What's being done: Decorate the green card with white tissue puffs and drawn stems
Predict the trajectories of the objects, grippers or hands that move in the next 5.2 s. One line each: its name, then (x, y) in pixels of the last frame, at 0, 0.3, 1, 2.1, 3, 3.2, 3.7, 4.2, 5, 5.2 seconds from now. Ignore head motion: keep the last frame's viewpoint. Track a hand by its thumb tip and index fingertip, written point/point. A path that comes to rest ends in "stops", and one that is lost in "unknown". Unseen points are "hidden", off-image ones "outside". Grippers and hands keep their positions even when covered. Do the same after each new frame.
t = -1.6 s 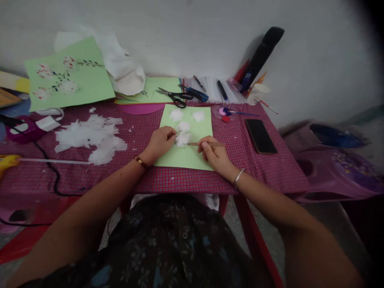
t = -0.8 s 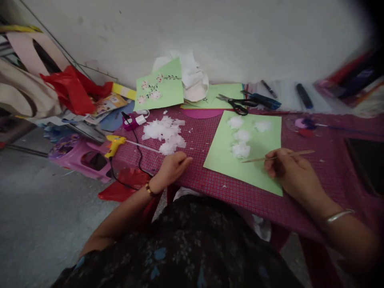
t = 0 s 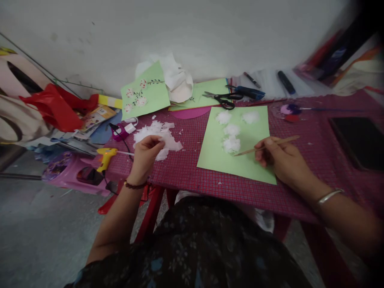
thin wooden stick: (267, 146) (268, 145) (267, 146) (261, 149) (265, 149) (258, 155) (245, 164) (240, 171) (262, 159) (274, 151)
small white tissue piece: hidden hidden (153, 134) (219, 128) (230, 149) (230, 148) (231, 148) hidden hidden hidden
left hand: (164, 143)/(161, 138) (161, 137)/(162, 142) (158, 134)/(154, 134) (221, 129)/(216, 132) (224, 151)/(227, 145) (224, 150)/(227, 144) (229, 145)/(227, 143) (226, 141)/(221, 142) (226, 145)/(222, 141) (200, 126)/(195, 129)
right hand: (263, 140)/(256, 148) (264, 139)/(256, 148) (263, 139)/(257, 149) (255, 146)/(249, 152) (263, 145)/(255, 150) (253, 154)/(246, 158) (242, 166)/(237, 168) (240, 172)/(237, 171) (255, 159)/(249, 164) (264, 146)/(261, 157)

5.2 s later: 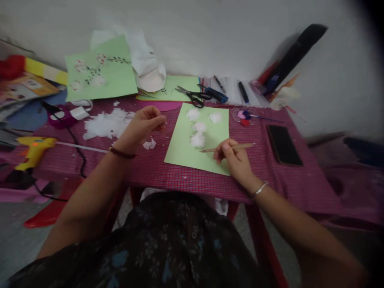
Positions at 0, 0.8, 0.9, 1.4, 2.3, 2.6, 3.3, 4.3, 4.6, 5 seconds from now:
thin wooden stick: (228, 148) (224, 145) (222, 146) (225, 143) (226, 145) (222, 147) (207, 159) (229, 149) (228, 147) (229, 145)
small white tissue piece: hidden hidden hidden (188, 142) (198, 142) (198, 144) hidden hidden hidden hidden
small white tissue scrap: hidden hidden hidden hidden (154, 145) (154, 145) (154, 145) (154, 145) (154, 145) (165, 144)
left hand: (167, 119)/(162, 122) (154, 131)/(156, 120) (157, 131)/(158, 121) (187, 141)/(194, 129) (195, 144)/(202, 137) (195, 143)/(202, 136) (192, 135)/(192, 133) (167, 120)/(168, 118) (145, 146)/(155, 141) (163, 142)/(161, 144)
right hand: (221, 143)/(218, 153) (217, 141)/(215, 149) (217, 141)/(215, 149) (220, 137)/(217, 145) (220, 139)/(218, 149) (215, 143)/(214, 152) (205, 160)/(201, 161) (222, 145)/(218, 153) (221, 143)/(219, 151) (223, 141)/(220, 149)

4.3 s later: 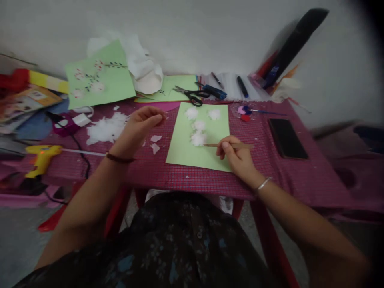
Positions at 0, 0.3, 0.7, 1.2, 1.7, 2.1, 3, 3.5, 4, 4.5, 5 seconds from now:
thin wooden stick: (229, 146) (227, 144) (229, 142) (228, 140) (231, 142) (220, 148) (207, 159) (229, 141) (230, 141) (227, 141) (221, 139)
small white tissue scrap: (155, 148) (155, 148) (165, 145) (197, 140) (200, 140) (200, 142) hidden hidden hidden hidden hidden
small white tissue scrap: (156, 138) (156, 138) (156, 138) (156, 138) (156, 138) (156, 138) (156, 138) (156, 138) (156, 138) (167, 133) (186, 133)
left hand: (165, 121)/(165, 119) (145, 148)/(155, 143) (163, 143)/(161, 145) (198, 138)/(196, 137) (195, 144)/(198, 141) (198, 143)/(198, 139) (191, 132)/(190, 135) (192, 133)/(191, 136) (156, 139)/(157, 122) (170, 134)/(172, 118) (187, 136)/(190, 122)
right hand: (222, 142)/(218, 151) (220, 141)/(219, 149) (222, 138)/(220, 147) (224, 133)/(220, 142) (227, 136)/(222, 145) (214, 147)/(213, 154) (206, 160)/(203, 162) (226, 134)/(220, 143) (228, 135)/(221, 145) (225, 134)/(219, 144) (219, 133)/(214, 140)

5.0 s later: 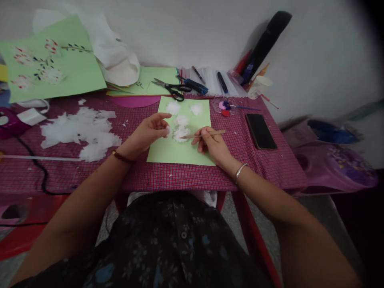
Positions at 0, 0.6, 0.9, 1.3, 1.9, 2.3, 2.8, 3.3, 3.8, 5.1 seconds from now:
thin wooden stick: (203, 134) (211, 135) (202, 143) (193, 153) (189, 154) (207, 139) (210, 136) (206, 137) (204, 142) (205, 141)
small white tissue scrap: (169, 130) (180, 135) (179, 136) hidden hidden hidden hidden hidden hidden hidden
left hand: (170, 133)/(172, 118) (176, 141)/(182, 131) (175, 141)/(182, 130) (175, 134)/(176, 128) (177, 138)/(178, 132) (172, 138)/(178, 130) (179, 138)/(175, 140) (177, 139)/(175, 141) (174, 135)/(173, 137) (175, 138)/(172, 139)
right hand: (201, 129)/(197, 136) (208, 128)/(203, 136) (196, 141)/(194, 149) (189, 155)/(186, 159) (188, 157)/(185, 158) (204, 133)/(200, 140) (209, 128)/(203, 136) (201, 132)/(198, 141) (199, 140)/(197, 148) (200, 138)/(196, 145)

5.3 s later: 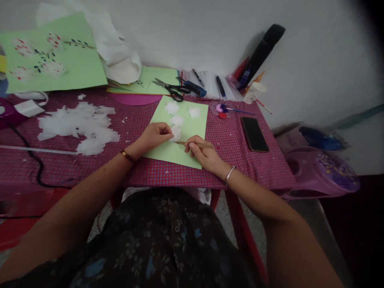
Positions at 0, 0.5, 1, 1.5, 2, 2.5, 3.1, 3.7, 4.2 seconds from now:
thin wooden stick: (195, 144) (184, 156) (187, 149) (201, 141) (197, 134) (198, 134) (201, 135) (197, 135) (197, 137)
small white tissue piece: hidden hidden hidden hidden hidden hidden (73, 127) (162, 125) (174, 134)
left hand: (173, 136)/(170, 137) (171, 130)/(167, 132) (171, 139)/(173, 132) (164, 151)/(170, 142) (109, 143)/(103, 122) (93, 136)/(82, 120) (83, 124)/(71, 104) (163, 126)/(168, 115) (170, 142)/(179, 131)
right hand: (189, 143)/(187, 149) (181, 158)/(178, 158) (185, 151)/(180, 153) (195, 139)/(191, 145) (191, 131)/(189, 138) (193, 131)/(189, 138) (193, 132)/(190, 138) (190, 133)/(188, 137) (192, 135)/(186, 137)

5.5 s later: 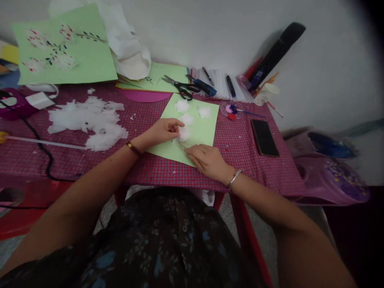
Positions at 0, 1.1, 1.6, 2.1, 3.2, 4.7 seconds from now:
thin wooden stick: (192, 155) (188, 155) (204, 143) (204, 142) (210, 137) (204, 145)
left hand: (179, 136)/(184, 129) (179, 136)/(181, 128) (176, 135)/(183, 125) (164, 146)/(161, 149) (112, 132)/(117, 111) (181, 138)/(189, 130)
right hand: (190, 156)/(184, 154) (190, 158)/(180, 150) (200, 142)/(191, 142) (198, 142)/(190, 142) (203, 133)/(196, 137) (198, 145)/(192, 147)

